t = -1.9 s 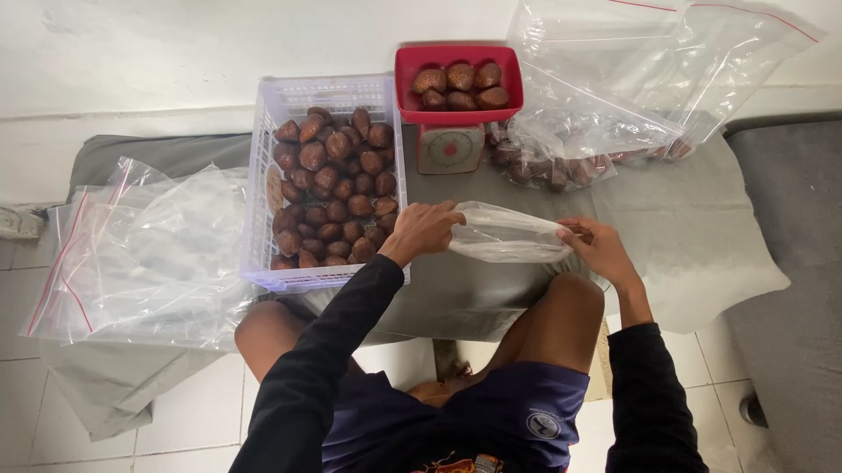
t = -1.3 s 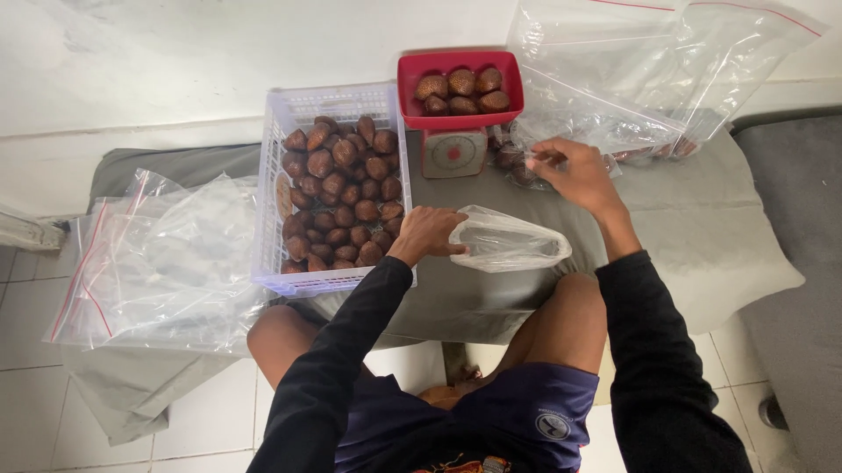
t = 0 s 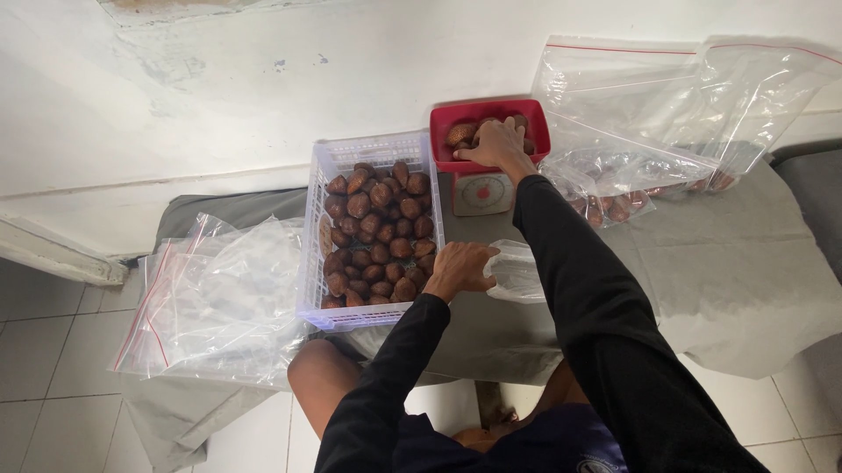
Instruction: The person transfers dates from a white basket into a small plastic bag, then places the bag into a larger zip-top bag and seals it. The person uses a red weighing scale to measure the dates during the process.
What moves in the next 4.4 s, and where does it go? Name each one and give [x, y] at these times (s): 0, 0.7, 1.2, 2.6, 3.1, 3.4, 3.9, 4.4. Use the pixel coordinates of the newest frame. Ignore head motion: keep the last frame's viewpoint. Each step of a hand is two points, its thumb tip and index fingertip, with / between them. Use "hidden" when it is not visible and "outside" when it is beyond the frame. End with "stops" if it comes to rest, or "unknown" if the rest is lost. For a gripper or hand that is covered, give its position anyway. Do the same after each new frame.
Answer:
small clear plastic bag: [516, 273] [528, 273] [545, 274] [534, 280] [525, 279] [528, 279] [535, 280] [535, 274]
small dark brown fruit: [463, 148] [490, 196] [507, 266] [494, 278] stops
round brown fruit: [490, 149] [490, 149] [490, 149] [490, 149] [490, 149] [487, 141] [506, 224] [511, 284]
left hand: [498, 277]/[491, 262] [497, 280]/[490, 262] [492, 284]/[493, 257] [491, 283]/[479, 273] [493, 290]/[483, 270] [492, 290]/[484, 270] [490, 291]/[485, 268] [490, 291]/[486, 264]
right hand: [460, 153]/[476, 151] [492, 202]/[499, 188] [503, 265]/[512, 260] [494, 147]/[503, 137] [483, 156]/[501, 142] [478, 146]/[493, 137] [499, 245]/[496, 213] [519, 296]/[509, 272]

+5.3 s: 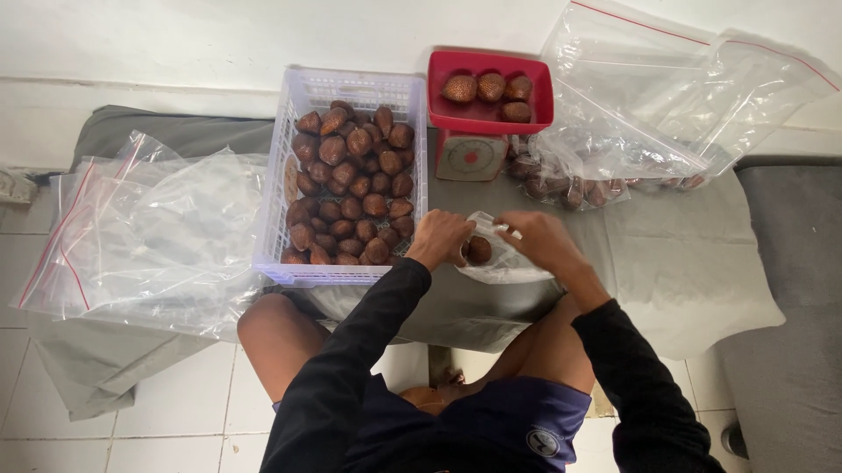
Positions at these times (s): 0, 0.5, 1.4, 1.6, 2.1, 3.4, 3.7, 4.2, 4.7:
tapered brown fruit: [516, 113] [514, 113] [502, 218] [503, 244] [502, 242] [515, 252] stops
left hand: [462, 264]/[461, 235] [467, 266]/[462, 240] [464, 272]/[470, 226] [467, 271]/[475, 222] [468, 273]/[471, 222] [458, 243]/[468, 231] [454, 245]/[455, 237] [466, 247]/[460, 234] [471, 248]/[458, 241]
right hand: [500, 235]/[498, 225] [512, 112]/[527, 97] [506, 208]/[503, 211] [498, 247]/[511, 240] [505, 246]/[507, 237] [553, 246]/[564, 243] [545, 246]/[560, 241] [548, 184]/[565, 175] [463, 107]/[463, 77]

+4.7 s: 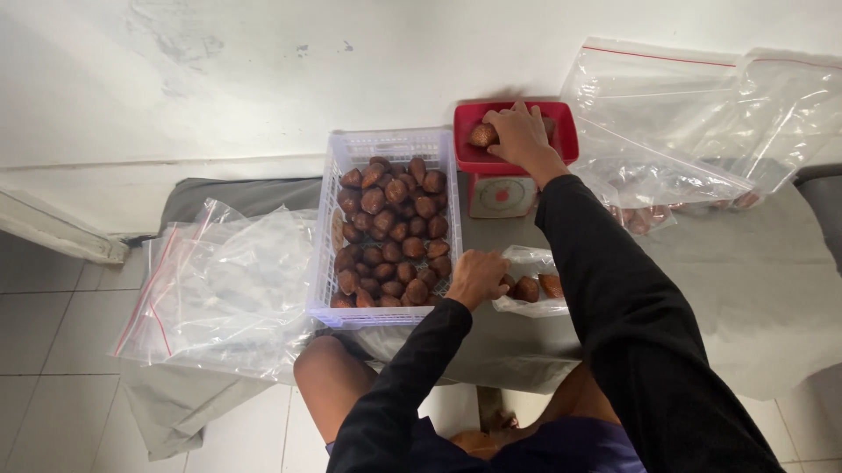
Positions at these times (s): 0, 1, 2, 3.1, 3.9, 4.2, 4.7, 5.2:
small clear plastic bag: [530, 281] [553, 278] [538, 287] [542, 285] stops
large golden-brown fruit: [483, 134] [545, 223] [551, 298] stops
left hand: [507, 285]/[494, 278] [510, 300]/[500, 267] [504, 304]/[501, 268] stops
right hand: [489, 151]/[486, 125] [541, 243]/[554, 213] [560, 311]/[548, 281] [575, 290]/[571, 274] [571, 288]/[565, 277] [589, 287]/[596, 269] [594, 281]/[603, 269] [563, 223]/[577, 210]

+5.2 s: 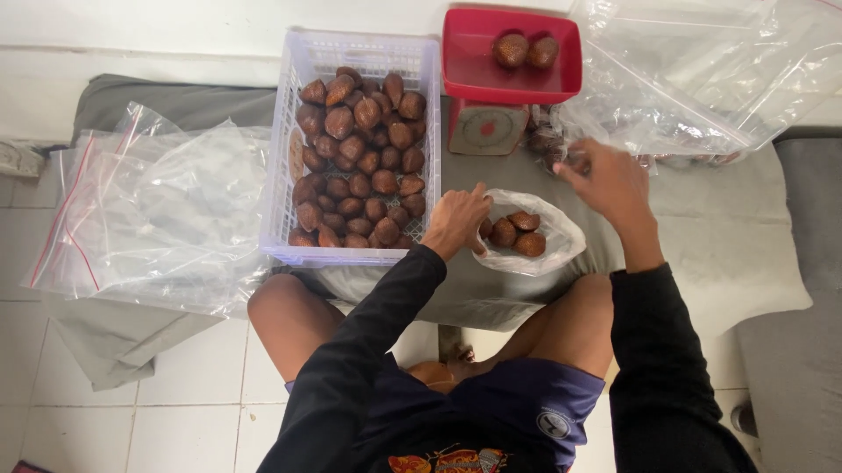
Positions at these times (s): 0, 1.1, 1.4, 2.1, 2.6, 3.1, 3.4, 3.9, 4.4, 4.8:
oval brown fruit: [510, 50] [539, 196] [545, 226] [550, 222] [552, 230] [560, 232] [556, 231] stops
left hand: [480, 254]/[482, 204] [480, 255]/[493, 200] [479, 258]/[496, 200] [489, 260]/[493, 202] [481, 224]/[483, 203] [472, 207]/[490, 199] [482, 224]/[477, 208] [471, 226]/[478, 206] [466, 226]/[474, 217] [474, 226]/[474, 226]
right hand: [556, 165]/[572, 152] [532, 208]/[541, 188] [537, 242]/[554, 222] [558, 238]/[560, 222] [568, 233]/[581, 215] [590, 226]/[600, 219] [551, 229]/[557, 215] [481, 224]/[493, 210] [494, 224]/[495, 223] [546, 62]/[562, 46]

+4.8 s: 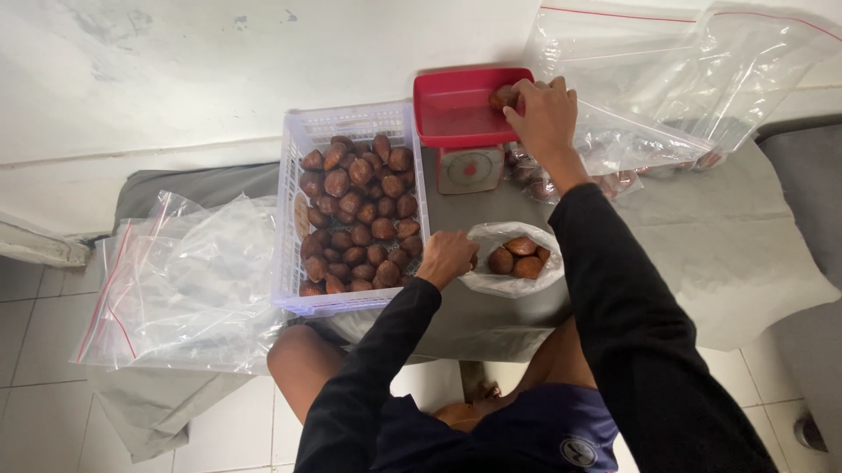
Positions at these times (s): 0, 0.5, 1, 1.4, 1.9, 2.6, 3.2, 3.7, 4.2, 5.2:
small clear plastic bag: [512, 259] [514, 259] [514, 261] [513, 257] [515, 256] [511, 259] [535, 261] [544, 271] [537, 268] [543, 274]
small dark brown fruit: hidden hidden hidden hidden hidden [470, 255] [486, 265] [501, 275] [497, 270] hidden
round brown fruit: [500, 260] [500, 260] [500, 260] hidden hidden [501, 260] [520, 271] [537, 281] [528, 279] [530, 282]
tapered brown fruit: [521, 246] [521, 246] hidden hidden hidden [519, 246] [536, 255] [550, 264] stops
large golden-brown fruit: [528, 267] [528, 267] [528, 267] hidden hidden [527, 266] [546, 275] [564, 283] [554, 281] [554, 285]
oval brown fruit: [543, 255] [543, 255] hidden hidden hidden [543, 256] [564, 263] [579, 270] [570, 265] [565, 267]
glossy brown fruit: [504, 99] [503, 97] [497, 233] [486, 245] [485, 244] [482, 243] [501, 253] [517, 266] stops
left hand: [470, 260]/[470, 260] [466, 253]/[464, 264] [468, 258]/[463, 255] [468, 259]/[460, 254] [468, 256]/[462, 251] [458, 250]/[458, 226] [487, 254]/[468, 237] [495, 263]/[481, 261] [485, 256]/[477, 258] [513, 270]/[500, 265]
right hand: [505, 108]/[516, 94] [494, 108]/[512, 80] [490, 244]/[493, 226] [494, 259]/[498, 242] [493, 256]/[494, 240] [555, 263]/[563, 254] [578, 255]/[586, 260] [595, 258]/[604, 258] [592, 253]/[592, 254] [577, 271]/[586, 268]

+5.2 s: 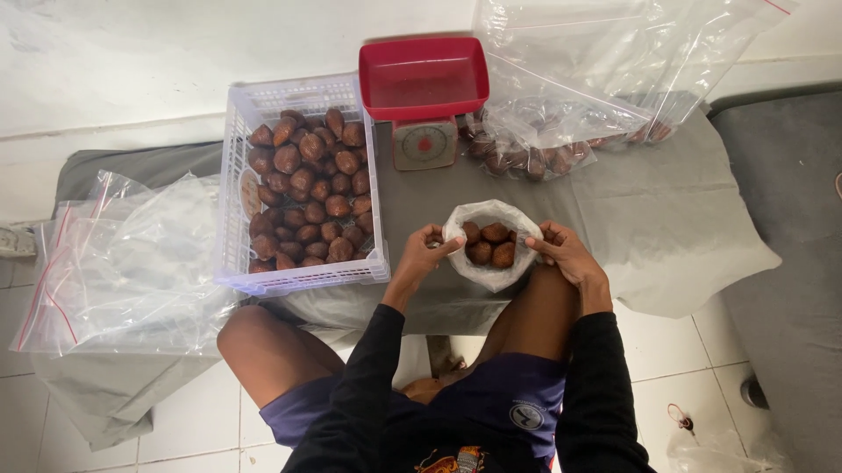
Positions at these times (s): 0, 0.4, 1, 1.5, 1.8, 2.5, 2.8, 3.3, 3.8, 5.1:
small clear plastic bag: [492, 244] [495, 235] [491, 229] [489, 224] [490, 218] [488, 228] [488, 226] stops
glossy brown fruit: [470, 234] [467, 232] [464, 227] [461, 223] [462, 217] hidden hidden hidden [454, 222] hidden
left hand: [462, 240]/[451, 237] [445, 218]/[438, 212] [428, 204]/[425, 199] [448, 195]/[437, 206] [449, 204]/[450, 190] [425, 201]/[422, 195] [422, 197]/[422, 190] [417, 190]/[415, 184] [427, 209]/[420, 203] [423, 193]/[418, 179]
right hand: [525, 241]/[535, 238] [537, 233]/[549, 234] [546, 235]/[551, 238] [552, 229]/[543, 225] [548, 230]/[549, 224] [554, 242]/[562, 243] [563, 237]/[572, 241] [559, 228]/[563, 235] [561, 225]/[554, 228] [559, 229]/[568, 230]

